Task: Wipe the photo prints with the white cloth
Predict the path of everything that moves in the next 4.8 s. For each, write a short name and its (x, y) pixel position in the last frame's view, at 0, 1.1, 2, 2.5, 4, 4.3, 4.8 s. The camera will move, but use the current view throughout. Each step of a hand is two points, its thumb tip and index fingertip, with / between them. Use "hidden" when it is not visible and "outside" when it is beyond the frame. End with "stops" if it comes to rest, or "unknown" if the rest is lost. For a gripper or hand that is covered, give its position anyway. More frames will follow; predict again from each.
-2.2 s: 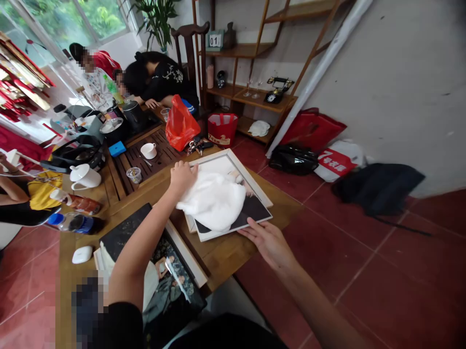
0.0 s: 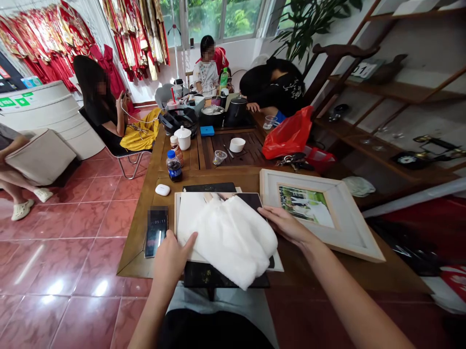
white cloth: (233, 238) (229, 238) (241, 213) (230, 237) (212, 244) (208, 237) (216, 233)
wedding couple close-up photo print: (227, 231) (224, 229) (227, 229) (226, 227) (236, 247) (234, 242) (230, 243)
left hand: (192, 234)/(180, 242) (181, 233)/(182, 242) (179, 234)/(178, 231) (183, 228)/(181, 226) (227, 192)/(226, 191) (258, 328)/(262, 323) (257, 324)/(252, 315)
right hand: (256, 209)/(252, 211) (220, 267)/(197, 237) (226, 230)/(213, 210) (231, 261)/(209, 234) (211, 268)/(195, 236) (212, 260)/(195, 233) (220, 252)/(202, 229)

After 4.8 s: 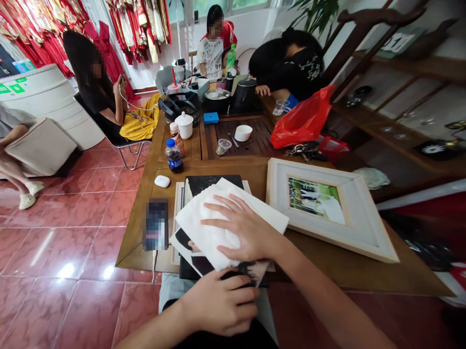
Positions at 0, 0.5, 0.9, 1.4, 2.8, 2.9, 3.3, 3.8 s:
white cloth: (215, 228) (233, 220) (234, 210) (232, 205) (238, 203) (237, 205) (230, 226) (237, 209)
wedding couple close-up photo print: (230, 238) (226, 236) (227, 228) stops
left hand: (255, 320)/(250, 310) (210, 286)/(225, 270) (203, 268)/(217, 253) (205, 227)/(201, 214) (206, 238)/(203, 191) stops
right hand: (219, 247)/(200, 224) (242, 235)/(218, 215) (243, 226)/(215, 211) (226, 225)/(213, 206) (235, 218)/(221, 202) (233, 223)/(219, 206) (230, 250)/(213, 229) (233, 229)/(221, 213)

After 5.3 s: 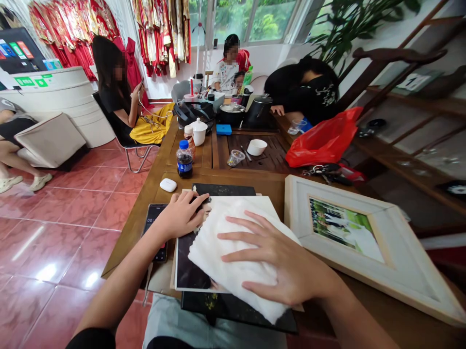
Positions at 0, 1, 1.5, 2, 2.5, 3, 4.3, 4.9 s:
white cloth: (244, 254) (221, 275) (255, 270) (259, 271) (232, 265) (265, 254) (264, 231) (271, 242)
left hand: (205, 212)/(209, 197) (207, 211)/(208, 196) (205, 212)/(206, 196) (203, 212)/(205, 195) (203, 212)/(205, 195) (204, 211)/(204, 194) (220, 272)/(214, 223) (217, 271)/(208, 221)
right hand: (243, 284)/(221, 264) (202, 314)/(185, 272) (227, 287)/(216, 258) (224, 282)/(215, 254) (211, 276)/(201, 248) (235, 258)/(223, 235) (237, 234)/(229, 214) (246, 251)/(235, 230)

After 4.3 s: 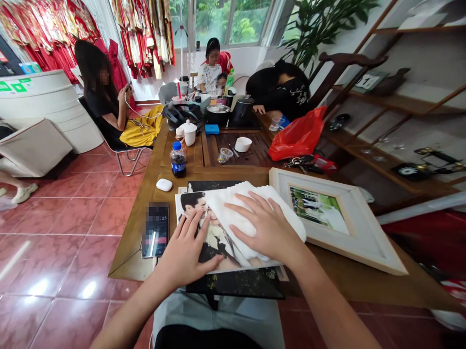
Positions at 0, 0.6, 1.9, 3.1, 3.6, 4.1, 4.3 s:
white cloth: (256, 218) (263, 227) (244, 238) (263, 253) (261, 250) (254, 248) (257, 246)
wedding couple close-up photo print: (227, 229) (226, 230) (226, 230) (232, 246) stops
left hand: (222, 259)/(213, 216) (219, 259)/(207, 214) (219, 262)/(210, 215) (224, 278)/(215, 231) stops
right hand: (233, 223)/(225, 207) (243, 238)/(231, 221) (229, 260)/(211, 249) (244, 273)/(225, 257) (244, 267)/(225, 257) (235, 269)/(217, 258) (237, 261)/(221, 251)

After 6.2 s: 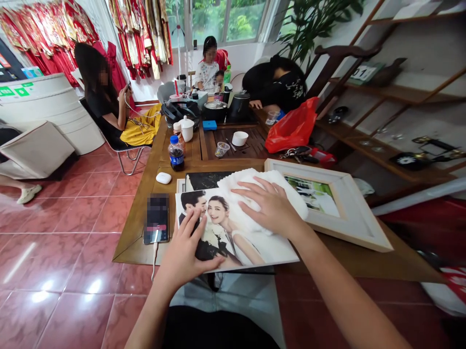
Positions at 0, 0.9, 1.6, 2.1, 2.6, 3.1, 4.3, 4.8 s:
white cloth: (262, 199) (265, 215) (265, 225) (263, 226) (246, 203) (257, 237) (266, 242) (261, 218)
right hand: (239, 201)/(231, 193) (239, 222)/(229, 209) (241, 239)/(225, 221) (238, 239)/(221, 222) (227, 218)/(214, 204) (249, 261)/(220, 248) (244, 257)/(223, 237) (238, 227)/(224, 211)

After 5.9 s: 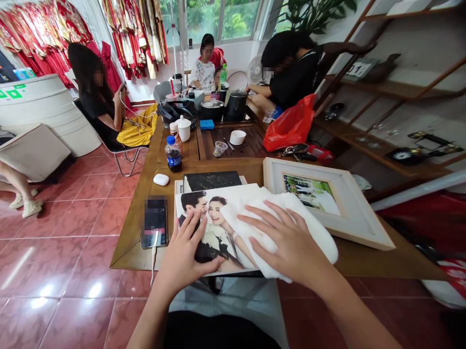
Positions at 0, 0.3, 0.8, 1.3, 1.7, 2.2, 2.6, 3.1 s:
white cloth: (282, 233) (265, 201) (263, 206) (267, 229) (263, 221) (263, 223) (265, 230) (265, 232)
wedding couple close-up photo print: (229, 229) (233, 226) (228, 223) (220, 218) (223, 224) stops
left hand: (218, 257)/(210, 215) (217, 255)/(210, 214) (221, 250)/(208, 212) (220, 241)/(208, 213) (187, 212)/(184, 197) (187, 216)/(184, 201) stops
right hand: (251, 234)/(238, 218) (241, 205)/(231, 193) (239, 213)/(227, 200) (237, 255)/(228, 227) (240, 255)/(229, 223) (239, 245)/(225, 225) (262, 272)/(248, 234) (258, 269)/(249, 241)

